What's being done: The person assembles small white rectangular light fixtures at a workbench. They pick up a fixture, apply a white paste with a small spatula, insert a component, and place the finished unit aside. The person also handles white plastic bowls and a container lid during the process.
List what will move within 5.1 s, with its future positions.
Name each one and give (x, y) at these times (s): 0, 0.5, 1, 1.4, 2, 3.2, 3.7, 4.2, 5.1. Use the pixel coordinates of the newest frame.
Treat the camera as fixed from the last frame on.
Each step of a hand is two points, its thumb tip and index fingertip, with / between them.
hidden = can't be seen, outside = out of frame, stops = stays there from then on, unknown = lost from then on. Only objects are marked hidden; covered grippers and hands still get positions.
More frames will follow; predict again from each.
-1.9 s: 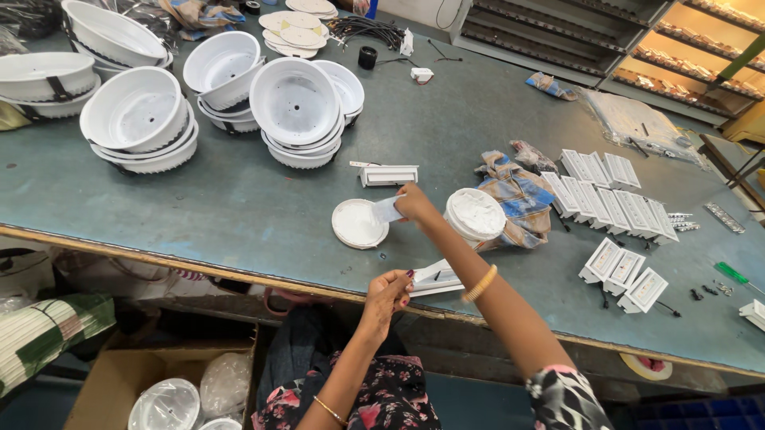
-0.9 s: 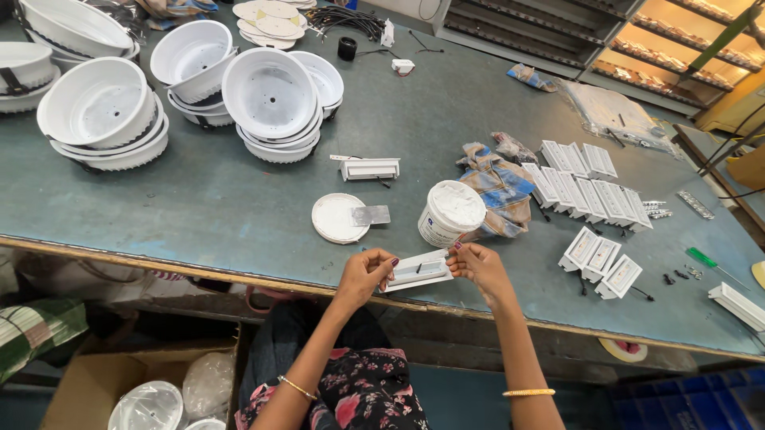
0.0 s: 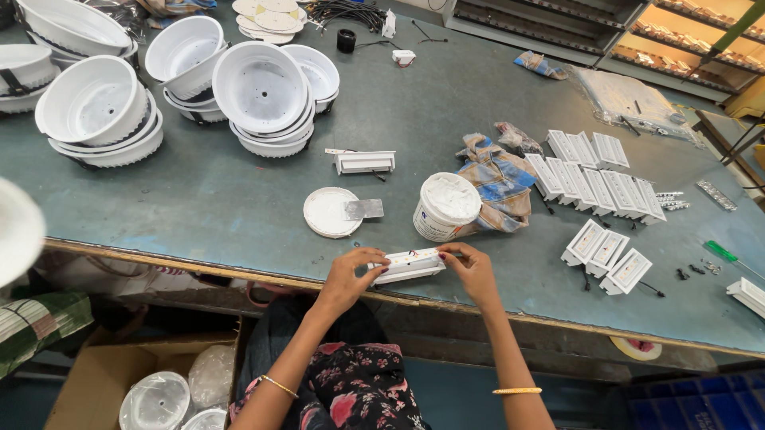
white rectangular light fixture: (408, 265) (407, 264) (410, 266) (410, 266) (411, 266) (407, 268) (409, 276) (410, 298) (411, 309)
left hand: (383, 269)/(386, 261) (380, 264)/(382, 256) (383, 275)/(385, 269) (385, 271)/(383, 267) (392, 268)/(391, 260) (397, 268)/(394, 258) (405, 276)/(399, 260) (401, 299)/(392, 286) (402, 313)/(392, 299)
right hand: (443, 256)/(439, 251) (436, 255)/(436, 250) (437, 263)/(437, 261) (436, 261)/(438, 252) (434, 257)/(437, 249) (431, 260)/(436, 249) (433, 267)/(435, 252) (440, 277)/(435, 263) (440, 299)/(419, 282)

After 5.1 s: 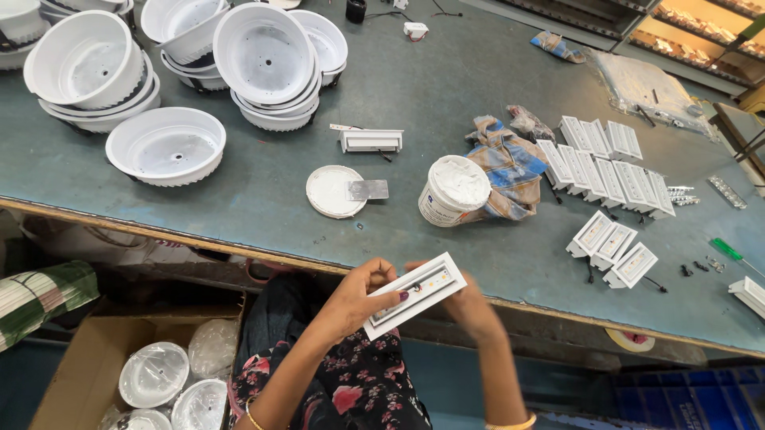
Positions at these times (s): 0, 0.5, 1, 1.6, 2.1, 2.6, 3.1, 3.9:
white rectangular light fixture: (414, 295) (423, 305) (423, 305) (423, 304) (425, 307) (440, 305) (526, 315) (646, 286)
left hand: (405, 298)/(395, 284) (414, 309)/(400, 294) (413, 309)/(397, 296) (411, 307)/(397, 298) (414, 310)/(397, 300) (426, 304)/(411, 295) (509, 315)/(502, 308) (492, 262)/(490, 265)
right hand: (444, 286)/(423, 267) (427, 304)/(429, 290) (429, 311)/(430, 291) (434, 306)/(428, 304) (441, 303)/(435, 299) (447, 316)/(437, 309) (508, 346)/(504, 325) (645, 296)/(632, 301)

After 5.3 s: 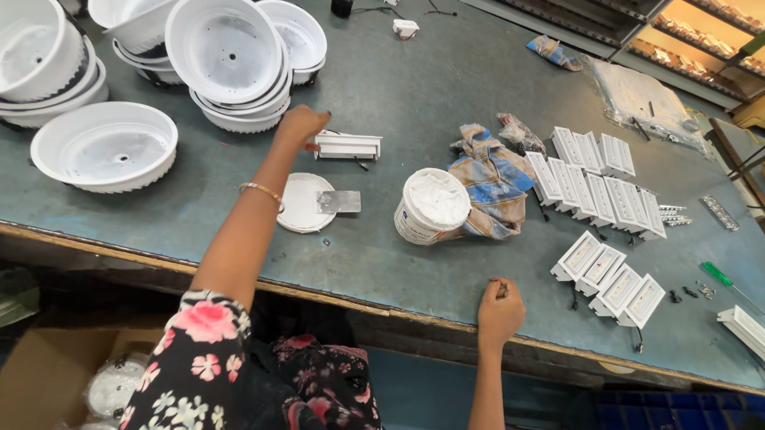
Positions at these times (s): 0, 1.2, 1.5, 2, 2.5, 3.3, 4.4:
white rectangular light fixture: (348, 146) (366, 104) (354, 145) (397, 317) (381, 351) (388, 336) (422, 304)
left hand: (331, 117)/(317, 123) (340, 96)/(331, 84) (302, 170)/(283, 128) (351, 337)/(333, 313) (354, 395)/(367, 325) (366, 368)/(370, 327) (424, 331)/(409, 296)
right hand: (496, 282)/(494, 280) (500, 281)/(498, 280) (499, 281)/(495, 279) (443, 337)/(438, 299) (404, 368)/(411, 324) (425, 327)/(414, 321) (429, 310)/(445, 285)

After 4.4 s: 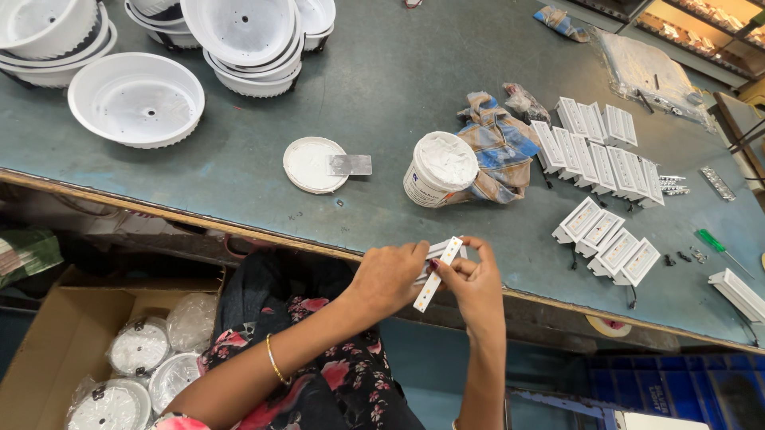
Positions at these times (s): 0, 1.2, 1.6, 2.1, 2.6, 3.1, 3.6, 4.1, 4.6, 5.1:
small flat metal spatula: (351, 165) (351, 165) (351, 165) (352, 166) (350, 150) (461, 140) (462, 158) stops
white rectangular light fixture: (430, 260) (406, 229) (397, 227) stops
left hand: (434, 281)/(420, 250) (398, 245)/(399, 212) (377, 232)/(377, 226) (371, 222)/(372, 221) stops
right hand: (438, 262)/(454, 241) (423, 234)/(435, 219) (424, 226)/(431, 224) (363, 169)/(388, 149) (363, 150)/(369, 151) (474, 136)/(473, 123) (473, 154)/(470, 144) (480, 156)/(476, 149) (480, 159)/(475, 152) (475, 157)/(477, 145)

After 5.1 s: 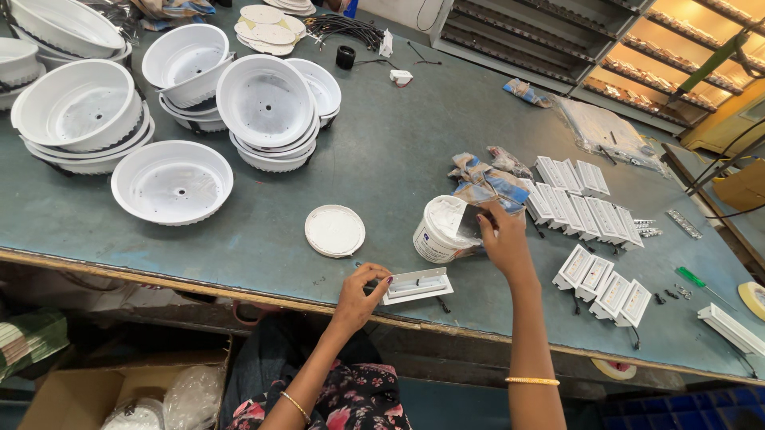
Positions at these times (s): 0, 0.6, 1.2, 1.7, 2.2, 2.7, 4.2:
small flat metal spatula: (472, 223) (477, 220) (484, 247) (432, 288) (426, 285) (429, 286) (422, 282)
right hand: (481, 218)/(481, 207) (490, 216)/(494, 212) (491, 257)/(492, 240) (447, 305)/(436, 287) (446, 310)/(427, 288) (453, 309)/(433, 288) (444, 300)/(427, 283)

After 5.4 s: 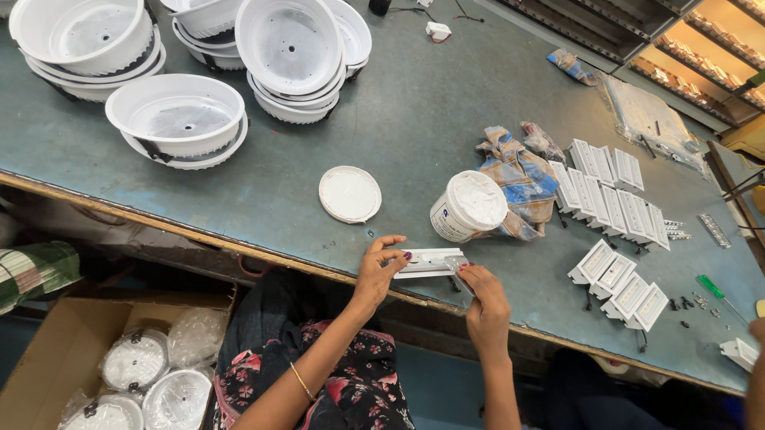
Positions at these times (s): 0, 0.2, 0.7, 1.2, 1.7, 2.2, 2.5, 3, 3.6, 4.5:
small flat metal spatula: (457, 266) (457, 268) (455, 264) (446, 264) (425, 269) (424, 273) (430, 272) (428, 272) (427, 272) (433, 265)
right hand: (479, 293)/(464, 271) (479, 296)/(464, 273) (474, 292)/(460, 270) (467, 296)/(453, 271) (442, 302)/(428, 273) (442, 306)/(428, 279) (452, 300)/(435, 275) (450, 297)/(434, 276) (451, 295)/(434, 275) (457, 289)/(440, 270)

